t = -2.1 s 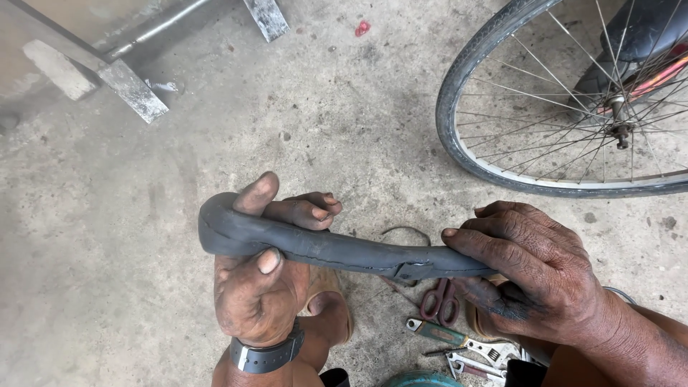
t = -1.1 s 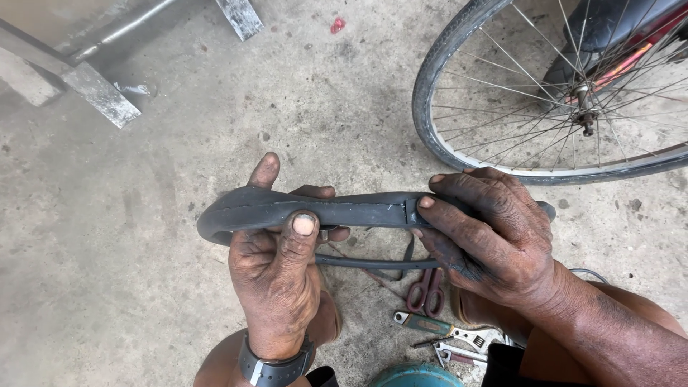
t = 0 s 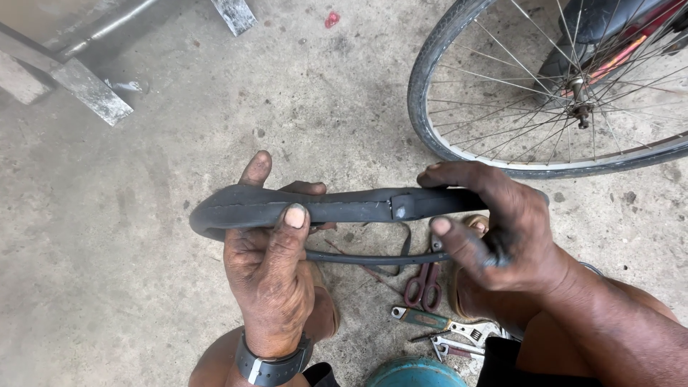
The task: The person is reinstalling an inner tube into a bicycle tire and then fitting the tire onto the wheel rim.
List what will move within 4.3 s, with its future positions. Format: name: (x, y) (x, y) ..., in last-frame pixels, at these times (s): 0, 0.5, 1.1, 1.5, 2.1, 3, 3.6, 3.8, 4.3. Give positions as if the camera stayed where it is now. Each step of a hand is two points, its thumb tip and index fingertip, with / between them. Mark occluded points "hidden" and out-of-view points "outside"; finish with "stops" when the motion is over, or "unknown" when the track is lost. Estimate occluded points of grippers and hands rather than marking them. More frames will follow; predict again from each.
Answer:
black rubber inner tube: (365, 206) (390, 247) (387, 251) (390, 250) (392, 251) (393, 248) (386, 244) (388, 244) (366, 229)
left hand: (296, 214)/(264, 162) (335, 243)/(316, 177) (345, 254)/(322, 182) (347, 247)/(330, 193) (355, 255)/(327, 179) (355, 253)/(335, 189) (339, 240)/(308, 170) (338, 242)/(305, 167) (297, 230)/(273, 163)
right hand: (437, 222)/(433, 182) (435, 262)/(412, 217) (425, 260)/(398, 204) (429, 263)/(399, 205) (429, 266)/(394, 205) (432, 267)/(401, 204) (431, 261)/(404, 196) (426, 260)/(397, 197) (447, 258)/(416, 208)

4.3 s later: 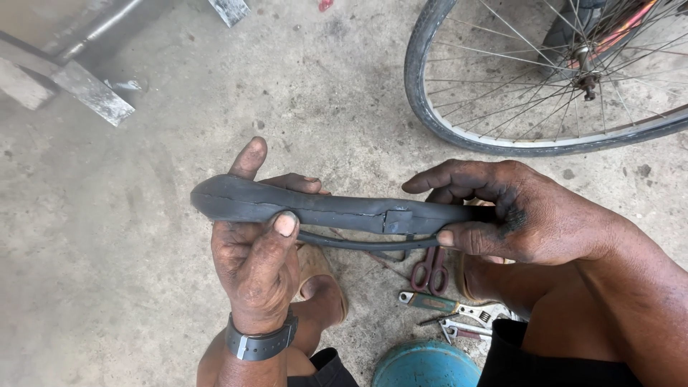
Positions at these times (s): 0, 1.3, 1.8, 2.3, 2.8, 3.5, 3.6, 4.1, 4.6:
black rubber inner tube: (360, 215) (377, 193) (371, 189) (371, 204) (375, 208) (376, 208) (376, 209) (381, 201) (439, 168)
left hand: (288, 219)/(262, 153) (327, 202)/(331, 164) (355, 212)/(290, 160) (381, 230)/(291, 174) (388, 233)/(299, 175) (389, 233)/(303, 176) (387, 233)/(301, 176) (369, 230)/(302, 170) (372, 216)/(346, 147)
right hand: (445, 240)/(412, 191) (421, 223)/(412, 177) (416, 225)/(411, 204) (407, 225)/(422, 210) (415, 222)/(429, 210) (415, 221)/(431, 211) (416, 224)/(431, 212) (417, 229)/(416, 169) (387, 233)/(375, 194)

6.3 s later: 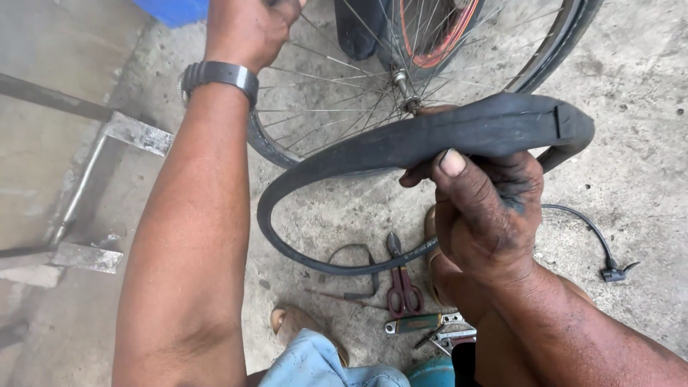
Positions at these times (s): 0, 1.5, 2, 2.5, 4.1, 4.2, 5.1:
black rubber inner tube: (441, 134) hidden hidden (297, 190) (290, 212) (294, 207) (297, 196)
spoked bicycle wheel with gray tire: (406, 91) (151, 292) (154, 299) hidden hidden hidden (187, 271)

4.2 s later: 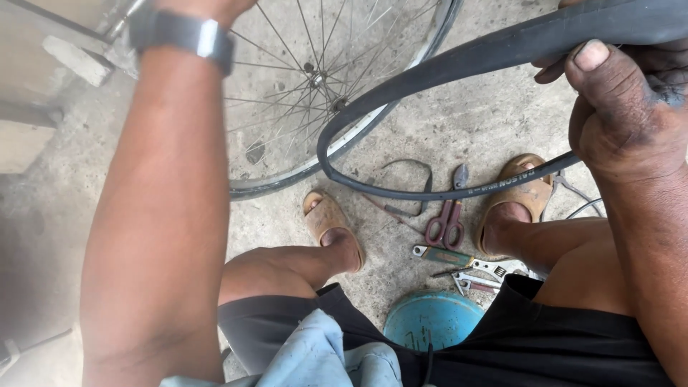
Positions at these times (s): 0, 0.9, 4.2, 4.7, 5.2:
black rubber inner tube: (505, 49) (489, 48) (534, 83) (497, 90) (497, 90)
spoked bicycle wheel with gray tire: hidden (298, 99) hidden hidden (265, 122)
right hand: (580, 52)/(566, 35) (602, 33)/(580, 27) (534, 165)/(527, 171) (476, 63)/outside (391, 80)/(394, 55)

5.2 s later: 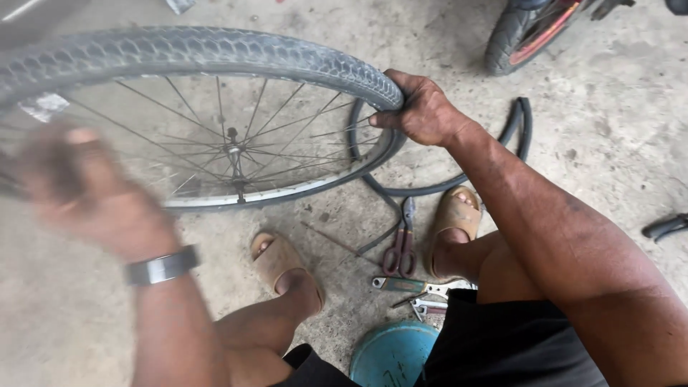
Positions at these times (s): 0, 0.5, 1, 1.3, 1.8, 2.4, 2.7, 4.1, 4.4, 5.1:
spoked bicycle wheel with gray tire: (235, 161) (197, 124) (256, 114) (274, 111) (279, 129) (273, 140) (270, 139) (282, 139) (298, 129) (325, 145)
left hand: (88, 141)/(48, 134) (261, 93)/(204, 75) (333, 188)/(303, 161) (333, 188)/(306, 166) (362, 210)/(334, 187) (341, 222)/(325, 199) (319, 206)/(314, 178) (349, 194)/(336, 183) (372, 240)/(361, 225) (377, 162)/(373, 149)
right hand: (370, 124)/(375, 103) (315, 171)/(300, 123) (303, 136)/(305, 110) (325, 99)/(335, 99) (337, 72)/(314, 62) (305, 83)/(282, 68) (300, 84)/(273, 84) (316, 70)/(319, 106) (338, 53)/(329, 82) (376, 96)/(354, 76)

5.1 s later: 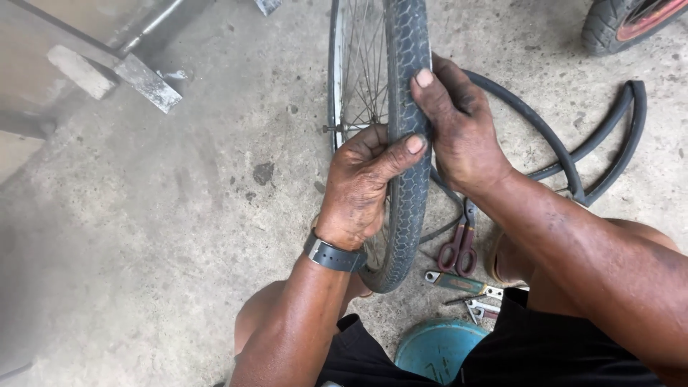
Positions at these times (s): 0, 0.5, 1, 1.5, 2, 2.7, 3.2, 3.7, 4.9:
spoked bicycle wheel with gray tire: (368, 127) (382, 122) (353, 117) (388, 117) (402, 121) (391, 85) (394, 126) (393, 128) (438, 107)
left hand: (417, 144)/(416, 131) (402, 235)/(400, 209) (382, 173)/(374, 145) (408, 210)/(404, 188) (427, 210)/(413, 192) (400, 163)/(399, 138) (391, 188)/(387, 163) (390, 215)/(368, 215) (450, 150)/(436, 156)
right hand: (417, 77)/(401, 59) (413, 54)/(392, 41) (389, 107)/(368, 127) (411, 76)/(401, 115) (451, 37)/(416, 39) (419, 96)/(409, 69) (450, 61)/(417, 32) (452, 53)/(421, 24) (488, 42)/(468, 25)

